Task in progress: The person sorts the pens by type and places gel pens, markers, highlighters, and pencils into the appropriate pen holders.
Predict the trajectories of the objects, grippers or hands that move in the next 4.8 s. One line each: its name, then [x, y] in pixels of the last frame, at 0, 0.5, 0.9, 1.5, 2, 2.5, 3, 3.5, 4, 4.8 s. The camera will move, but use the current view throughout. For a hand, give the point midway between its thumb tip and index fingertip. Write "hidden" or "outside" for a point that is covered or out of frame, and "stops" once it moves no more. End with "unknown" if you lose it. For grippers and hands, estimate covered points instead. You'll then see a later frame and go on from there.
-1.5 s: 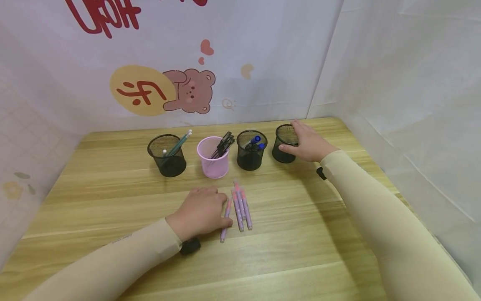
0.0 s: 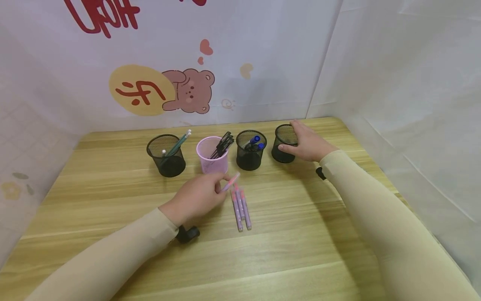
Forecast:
pink and purple highlighter: [226, 187] [232, 179] [241, 171] [265, 155] [282, 143] [292, 134] [296, 125] [295, 125] [296, 126] hidden
left hand: [228, 188] [237, 180] [245, 172] [270, 155] [288, 143] [297, 130] [299, 121] [298, 122] [299, 125] [302, 132]

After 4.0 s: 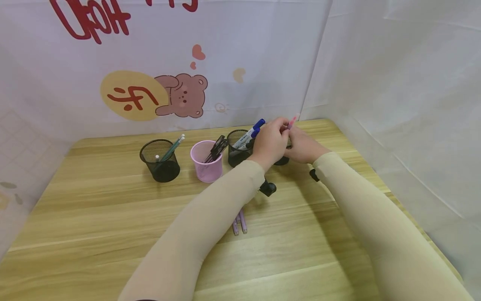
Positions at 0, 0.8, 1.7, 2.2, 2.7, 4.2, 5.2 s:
pink and purple highlighter: [234, 227] [234, 227] [234, 227] [234, 227] [234, 227] [218, 215] [216, 207]
left hand: [292, 127] [294, 134] [244, 175] [233, 192] [231, 203] [225, 205] [224, 200]

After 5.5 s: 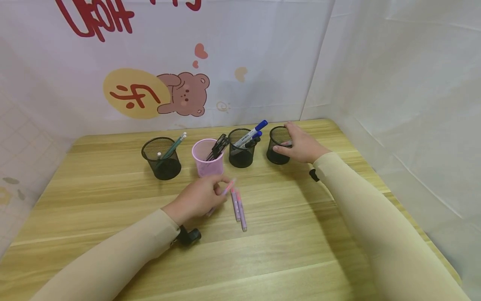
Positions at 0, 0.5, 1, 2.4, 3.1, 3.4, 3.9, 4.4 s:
pink and purple highlighter: [222, 197] [227, 191] [236, 180] [264, 147] [282, 133] [285, 128] [288, 129] hidden
left hand: [230, 191] [236, 183] [243, 176] [273, 141] [288, 126] [291, 120] [294, 125] [293, 127]

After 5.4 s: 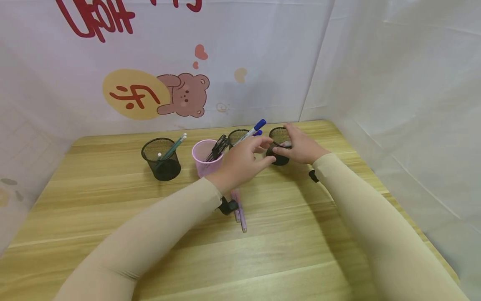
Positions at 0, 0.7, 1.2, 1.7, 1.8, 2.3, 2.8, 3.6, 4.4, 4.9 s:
pink and purple highlighter: [235, 205] [235, 205] [235, 205] [235, 205] [235, 205] [235, 205] [228, 204] [224, 201] [230, 187] [236, 180]
left hand: [275, 149] [240, 177] [235, 195] [236, 200] [236, 200] [236, 202] [230, 198] [227, 200] [233, 186] [240, 179]

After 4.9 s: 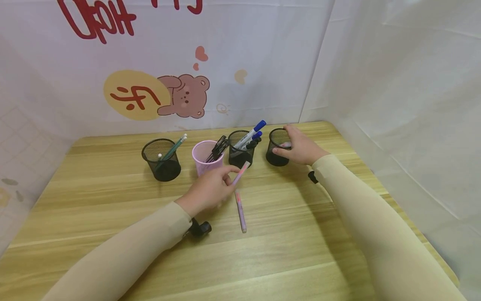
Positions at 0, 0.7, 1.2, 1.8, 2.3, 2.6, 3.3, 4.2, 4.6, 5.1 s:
pink and purple highlighter: [237, 179] [246, 167] [256, 156] [269, 143] [277, 137] [281, 132] [288, 132] hidden hidden hidden
left hand: [240, 179] [250, 166] [260, 153] [274, 142] [282, 134] [286, 128] [292, 129] [291, 143] [278, 157] [258, 169]

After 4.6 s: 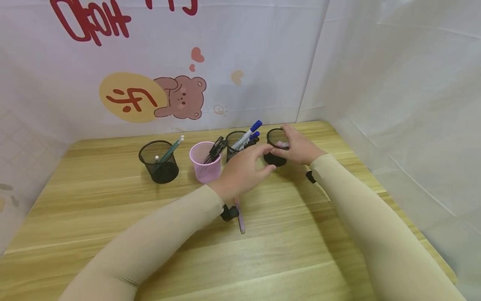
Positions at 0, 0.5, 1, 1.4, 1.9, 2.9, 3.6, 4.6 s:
pink and purple highlighter: [240, 214] [240, 214] [240, 214] [240, 214] [240, 214] [245, 212] [238, 206] [245, 192]
left hand: [276, 157] [256, 169] [242, 179] [237, 192] [237, 206] [246, 212] [243, 208] [250, 190]

